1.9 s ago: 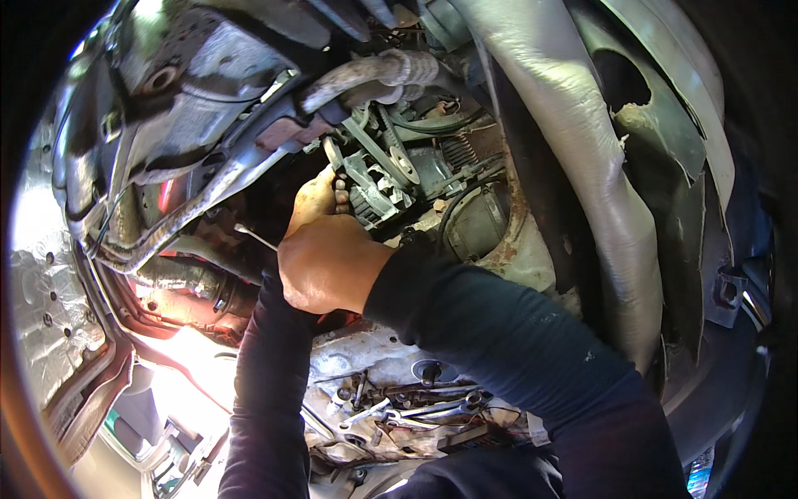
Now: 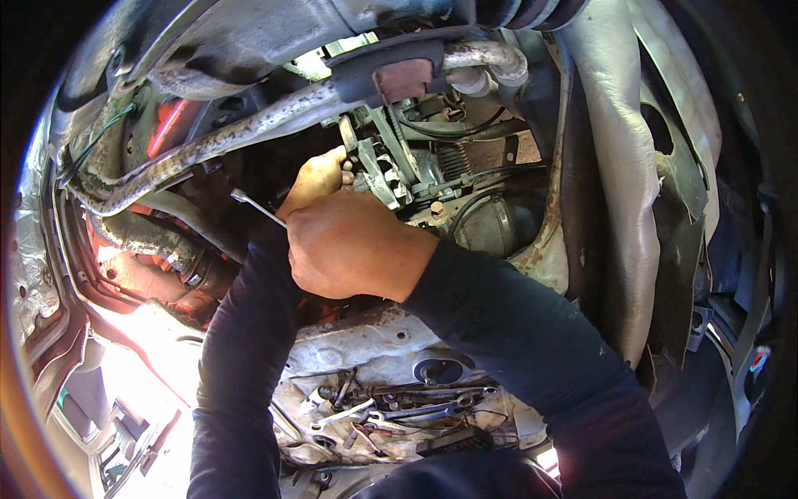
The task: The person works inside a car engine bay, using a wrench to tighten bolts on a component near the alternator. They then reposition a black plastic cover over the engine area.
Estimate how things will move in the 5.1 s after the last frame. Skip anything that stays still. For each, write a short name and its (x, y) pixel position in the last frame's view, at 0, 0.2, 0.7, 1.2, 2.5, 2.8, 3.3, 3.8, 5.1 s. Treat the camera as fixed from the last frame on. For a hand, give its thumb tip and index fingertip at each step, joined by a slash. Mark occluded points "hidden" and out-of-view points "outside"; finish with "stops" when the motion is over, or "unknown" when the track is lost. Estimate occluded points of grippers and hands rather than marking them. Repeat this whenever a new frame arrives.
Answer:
slim silver ratcheting wrench: (276, 220) (281, 210) (274, 210) (269, 210) (258, 209) (263, 208) (263, 206) (268, 208) (373, 170)
right hand: (305, 250)/(314, 244) (305, 243)/(313, 236) (304, 245)/(310, 238) (300, 251)/(309, 243) (289, 254)/(293, 241) (293, 248)/(300, 241) (291, 246)/(300, 237) (300, 244)/(306, 236) (379, 206)/(394, 206)

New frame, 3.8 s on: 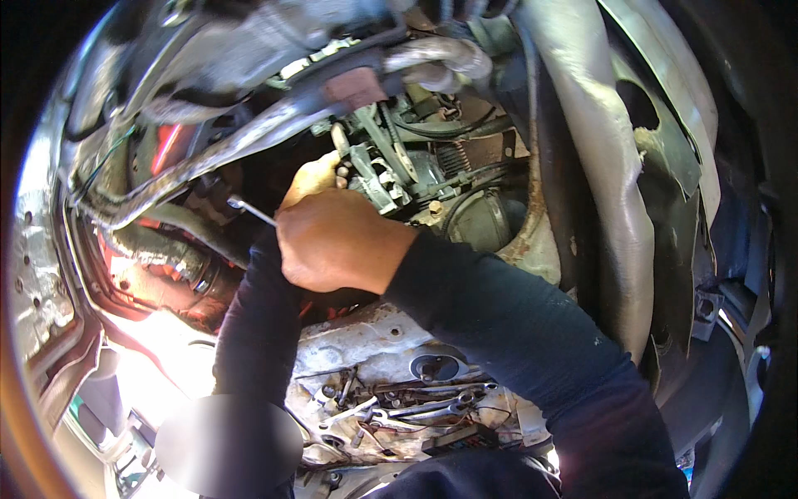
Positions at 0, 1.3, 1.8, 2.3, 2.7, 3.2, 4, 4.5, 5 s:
slim silver ratcheting wrench: (267, 220) (370, 178) (333, 165) (326, 173) (315, 173) (326, 186) (316, 183) (333, 192) (348, 198)
left hand: (340, 148)/(346, 166) (348, 158)/(351, 163) (343, 151)/(347, 150) (343, 162)/(344, 162) (342, 156)/(346, 160) (352, 152)/(354, 153) (338, 157)/(341, 161) (344, 152)/(351, 154) (359, 152)/(365, 158)
right hand: (298, 252)/(304, 244) (378, 213)/(393, 211) (326, 173)/(333, 184) (313, 168)/(327, 186) (313, 165)/(326, 187) (318, 182)/(339, 197) (315, 176)/(326, 195) (327, 193)/(342, 202) (341, 205)/(350, 215)

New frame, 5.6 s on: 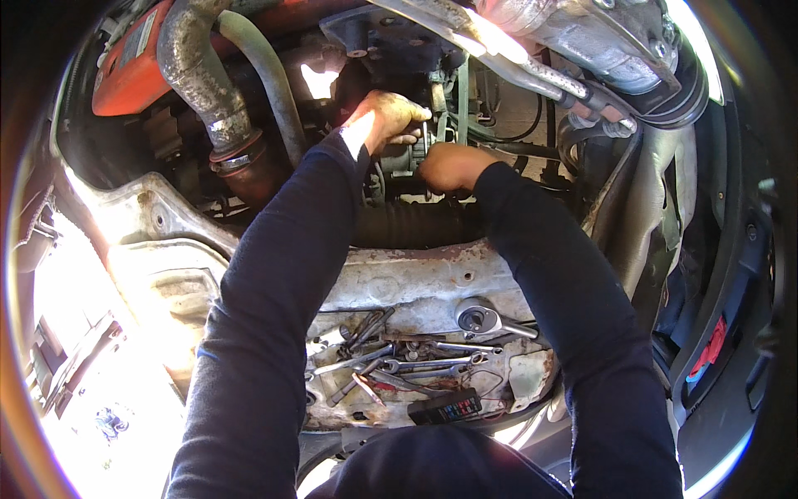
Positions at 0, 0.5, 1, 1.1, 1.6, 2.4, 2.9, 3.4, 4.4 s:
slim silver ratcheting wrench: (426, 147) (422, 143) (408, 132) (412, 143) (424, 106) (414, 141) (408, 139) (418, 122) (421, 139)
left hand: (429, 112)/(427, 120) (426, 111)/(424, 115) (417, 103)/(416, 114) (421, 106)/(420, 115) (419, 101)/(417, 110) (420, 103)/(416, 118) (421, 105)/(420, 116) (414, 100)/(421, 108) (419, 110)/(422, 120)
right hand: (418, 179)/(430, 178) (408, 176)/(415, 185) (398, 133)/(409, 146) (401, 154)/(412, 165) (399, 128)/(406, 144) (401, 155)/(411, 167) (399, 136)/(411, 154) (407, 118)/(413, 131) (422, 174)/(426, 178)

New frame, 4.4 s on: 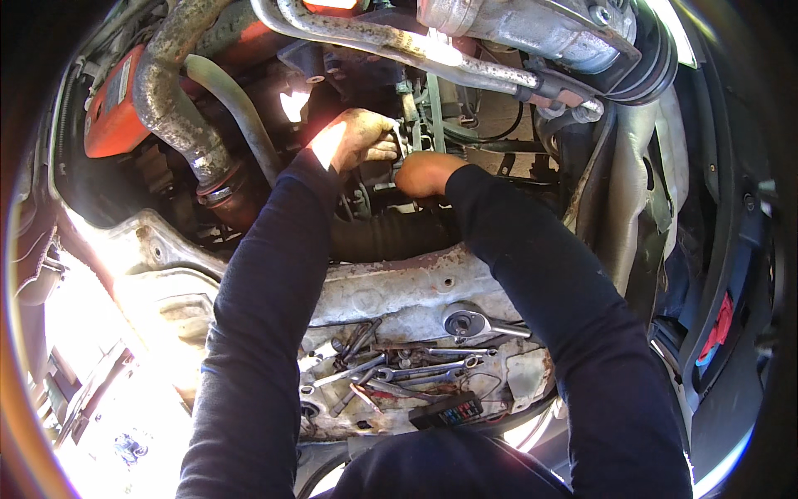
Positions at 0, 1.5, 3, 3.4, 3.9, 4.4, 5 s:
slim silver ratcheting wrench: (401, 150) (439, 130) (437, 134) (447, 121) (446, 112) (446, 111) (446, 118)
left hand: (395, 121)/(399, 130) (381, 123)/(381, 137) (386, 117)/(387, 141) (379, 120)/(377, 131) (387, 115)/(388, 134) (382, 118)/(387, 132) (382, 117)/(386, 128)
right hand: (404, 184)/(411, 187) (453, 149)/(453, 146) (453, 154)/(451, 151) (457, 141)/(458, 140) stops

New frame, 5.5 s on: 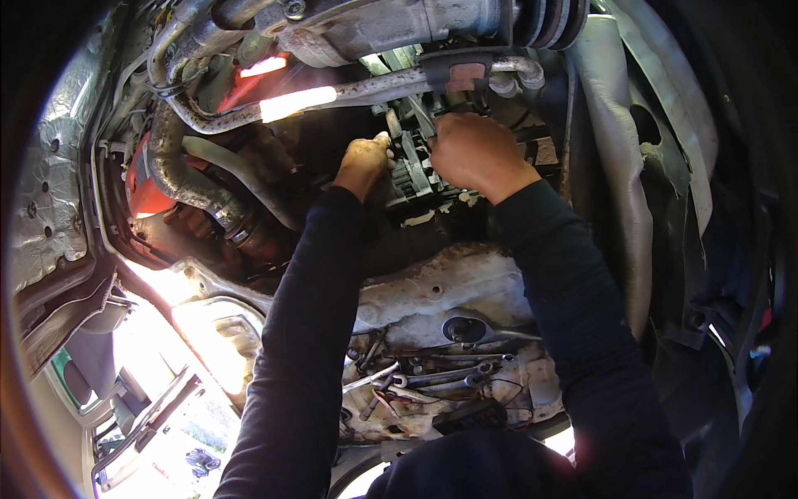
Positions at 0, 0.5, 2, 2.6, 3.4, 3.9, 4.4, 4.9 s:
left hand: (386, 134)/(390, 150) (384, 134)/(390, 149) (381, 143)/(366, 133) (385, 135)/(380, 139) (380, 135)/(378, 143) (386, 129)/(388, 137) (369, 152)/(369, 150) (463, 389)/(476, 370)

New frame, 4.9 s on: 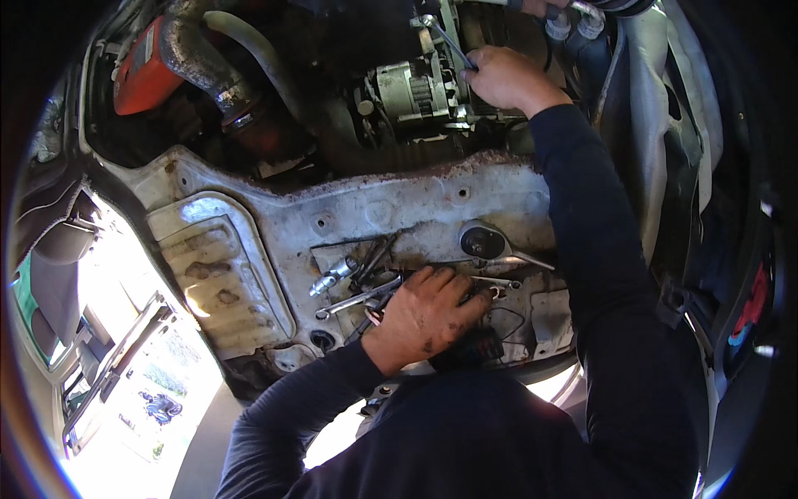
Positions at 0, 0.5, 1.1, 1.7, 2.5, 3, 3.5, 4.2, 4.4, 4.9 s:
slim silver ratcheting wrench: (459, 52) (452, 86) (386, 109) (407, 110) (401, 113) (411, 208) (440, 338) stops
larger silver combination wrench: (445, 297) (445, 297) (445, 297) (445, 297) (445, 297) (445, 297) (445, 297) (445, 294) (453, 293) (441, 135)
left hand: (469, 314)/(485, 294) (360, 147)/(345, 122) (367, 152)/(359, 144) (373, 151)/(362, 146) (374, 151)/(362, 140) (383, 125)/(376, 110) (372, 128)/(346, 115) (364, 129)/(339, 110) (364, 130)/(339, 111) (313, 130)/(310, 109)
right hand: (468, 74)/(473, 69) (472, 104)/(466, 97) (411, 109)/(413, 101) (427, 122)/(422, 111) (417, 113)/(421, 107) (480, 211)/(467, 191) (483, 345)/(479, 339) (478, 305)/(481, 293) (485, 305)/(487, 295) (495, 147)/(495, 135)

